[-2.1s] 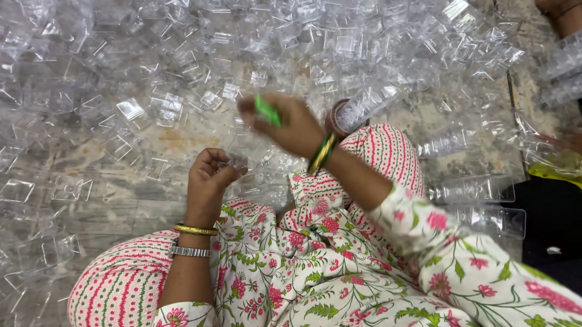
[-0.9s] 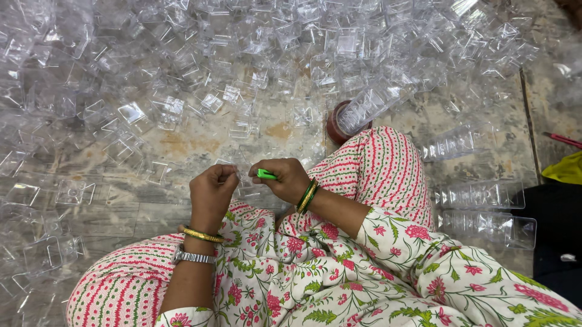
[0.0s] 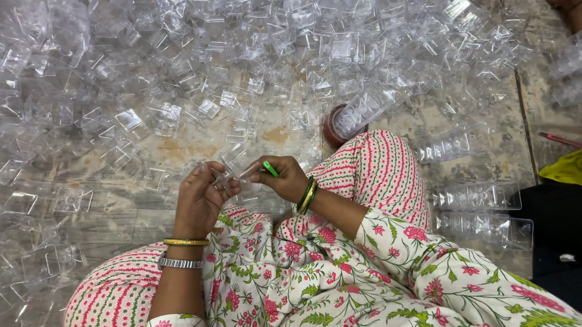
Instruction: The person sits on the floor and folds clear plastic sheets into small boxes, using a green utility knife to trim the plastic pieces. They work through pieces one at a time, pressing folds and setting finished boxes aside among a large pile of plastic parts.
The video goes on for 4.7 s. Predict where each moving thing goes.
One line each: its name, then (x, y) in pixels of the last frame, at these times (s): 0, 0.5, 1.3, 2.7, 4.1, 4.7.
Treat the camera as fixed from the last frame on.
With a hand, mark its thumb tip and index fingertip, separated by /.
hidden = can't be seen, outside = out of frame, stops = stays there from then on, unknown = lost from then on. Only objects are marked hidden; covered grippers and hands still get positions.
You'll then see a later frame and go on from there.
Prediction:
green utility knife: (271, 169) (280, 166) (281, 151) (285, 203) (273, 182) (272, 196)
clear plastic box piece: (229, 176) (236, 177) (244, 175) (260, 230) (251, 186) (253, 195)
left hand: (204, 165)/(220, 167) (223, 173)/(223, 170) (223, 176)/(231, 174) (255, 226)/(257, 221) (242, 183)/(241, 175) (242, 190)/(242, 187)
right hand: (253, 178)/(248, 175) (260, 161)/(253, 173) (263, 164)/(253, 154) (272, 214)/(259, 216) (271, 181)/(254, 174) (271, 192)/(254, 187)

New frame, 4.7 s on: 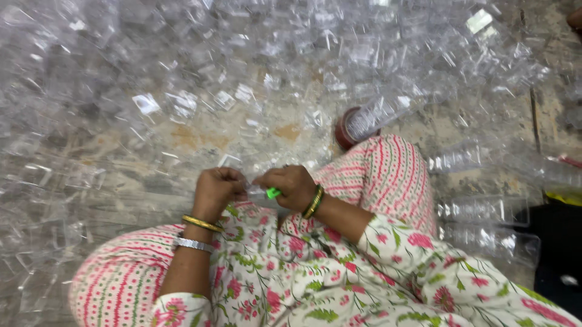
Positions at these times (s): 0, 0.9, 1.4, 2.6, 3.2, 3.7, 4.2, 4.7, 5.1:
green utility knife: (273, 193) (322, 121) (306, 127) (288, 158) (288, 155) (285, 160) (289, 148) stops
clear plastic box piece: (254, 190) (312, 121) hidden hidden hidden hidden hidden hidden hidden
left hand: (243, 185)/(243, 181) (221, 167)/(209, 152) (225, 162)/(217, 150) (246, 182)/(250, 167) (246, 176)/(244, 168) (253, 185)/(252, 177) (242, 166)/(248, 161) (243, 167)/(245, 168) (235, 162)/(241, 165)
right hand: (273, 188)/(256, 181) (322, 122)/(309, 111) (296, 124)/(295, 119) (266, 175)/(260, 144) (266, 173)/(260, 144) (269, 177)/(258, 151) (271, 164)/(264, 139) (272, 165)/(269, 149) (271, 166)/(272, 160)

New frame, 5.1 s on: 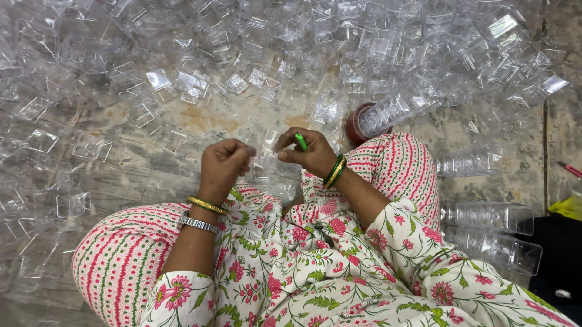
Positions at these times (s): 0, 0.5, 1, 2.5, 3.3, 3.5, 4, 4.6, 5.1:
green utility knife: (301, 142) (299, 148) (282, 170) (306, 149) (286, 134) (281, 156) (299, 143) (299, 157) (298, 163)
clear plastic box piece: (265, 150) (264, 155) (256, 159) (258, 155) (256, 146) (250, 141) (262, 139) (268, 157) (268, 161)
left hand: (245, 148)/(251, 151) (249, 153)/(252, 144) (244, 149)/(243, 148) (249, 140)/(257, 145) (262, 162)/(251, 125) (260, 156)/(242, 122) (271, 164)/(245, 124) (258, 154)/(259, 153) (259, 164)/(262, 157)
right hand: (281, 155)/(282, 149) (279, 161)/(280, 149) (273, 166)/(265, 157) (284, 150)/(272, 144) (290, 132)/(285, 142) (290, 143)/(282, 150) (278, 146)/(274, 140) (282, 166)/(279, 160) (282, 172)/(278, 166)

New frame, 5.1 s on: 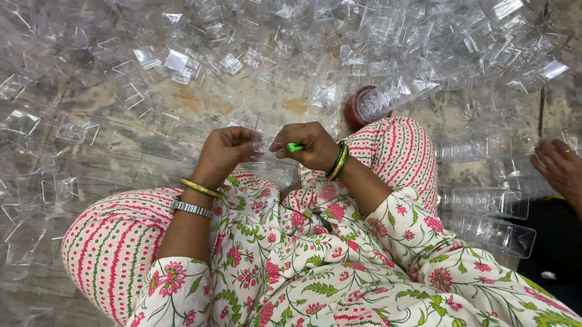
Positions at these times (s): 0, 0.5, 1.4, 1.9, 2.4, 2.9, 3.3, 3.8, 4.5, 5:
green utility knife: (296, 147) (299, 166) (286, 150) (284, 153) (283, 154) (280, 151) (324, 103) (323, 97) (302, 114) (307, 122)
clear plastic box piece: (265, 145) (268, 166) (262, 147) (260, 143) (259, 143) (257, 145) (314, 91) (314, 97) hidden hidden
clear plastic box piece: hidden hidden hidden hidden hidden hidden hidden hidden (278, 124) (262, 125)
left hand: (255, 148)/(258, 142) (259, 179)/(265, 170) (249, 141)/(251, 143) (244, 131)/(248, 134) (243, 129)/(247, 135) (244, 135)/(246, 141) (214, 120)/(220, 129) (200, 108)/(206, 118) (226, 112)/(229, 118) (242, 117)/(248, 128)
right hand: (279, 157)/(275, 151) (287, 182)/(280, 173) (276, 155)/(266, 139) (282, 148)/(268, 142) (281, 150)/(267, 143) (274, 147)/(268, 137) (319, 102)/(312, 91) (319, 99)/(312, 85) (281, 128)/(280, 113) (287, 111)/(284, 117)

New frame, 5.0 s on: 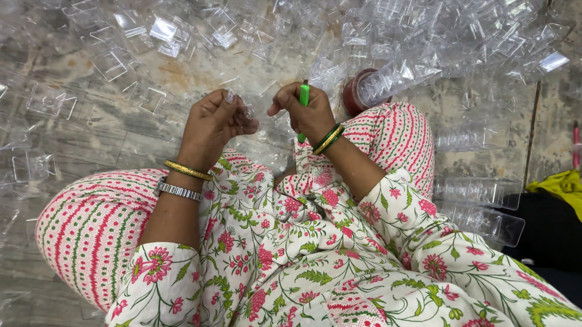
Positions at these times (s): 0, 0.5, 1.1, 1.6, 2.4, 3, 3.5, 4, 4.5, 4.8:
green utility knife: (303, 104) (291, 125) (292, 131) (291, 129) (304, 115) (302, 119) (301, 119) (295, 124) (295, 125) (282, 140)
clear plastic box piece: (256, 105) (257, 116) (259, 113) (259, 118) (252, 105) (250, 108) (255, 113) (252, 106) (251, 94) (249, 97)
left hand: (234, 96)/(240, 109) (247, 122)/(248, 118) (250, 126)/(250, 120) (248, 116)/(250, 111) (238, 105)/(239, 98) (243, 110)/(243, 109) (246, 113)/(249, 129) (240, 107)/(242, 119) (232, 102)/(233, 87) (228, 100)/(229, 91)
right hand: (283, 92)/(279, 98) (270, 119)/(268, 112) (271, 123)/(269, 117) (272, 120)/(269, 114) (287, 96)/(282, 100) (293, 93)/(287, 100) (293, 95)/(286, 101) (288, 97)/(281, 103) (284, 96)/(278, 97) (270, 110)/(260, 111)

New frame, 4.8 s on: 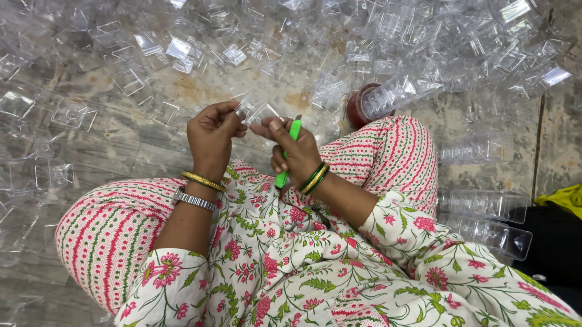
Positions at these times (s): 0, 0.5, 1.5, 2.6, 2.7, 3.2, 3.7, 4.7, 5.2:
green utility knife: (288, 152) (287, 153) (325, 99) (302, 118) (304, 112) (298, 116) (297, 128) (366, 66) (272, 124)
clear plastic box piece: (256, 111) (252, 112) (312, 93) hidden hidden hidden hidden hidden hidden
clear plastic box piece: hidden hidden hidden (270, 117) (269, 116) (275, 122) (265, 114) (349, 63) hidden
left hand: (237, 113)/(238, 105) (235, 113)/(234, 105) (208, 100)/(214, 110) (236, 103)/(249, 104) (240, 107)/(247, 103) (248, 120)/(247, 118) (232, 106)/(241, 119) (219, 113)/(224, 122) (212, 111)/(218, 119)
right hand: (277, 123)/(267, 124) (275, 124)/(261, 126) (312, 93)/(310, 84) (281, 110)/(280, 104) (281, 110)/(279, 103) (281, 110)/(281, 105) (278, 113)/(273, 113) (362, 65)/(358, 52) (267, 131)/(276, 123)

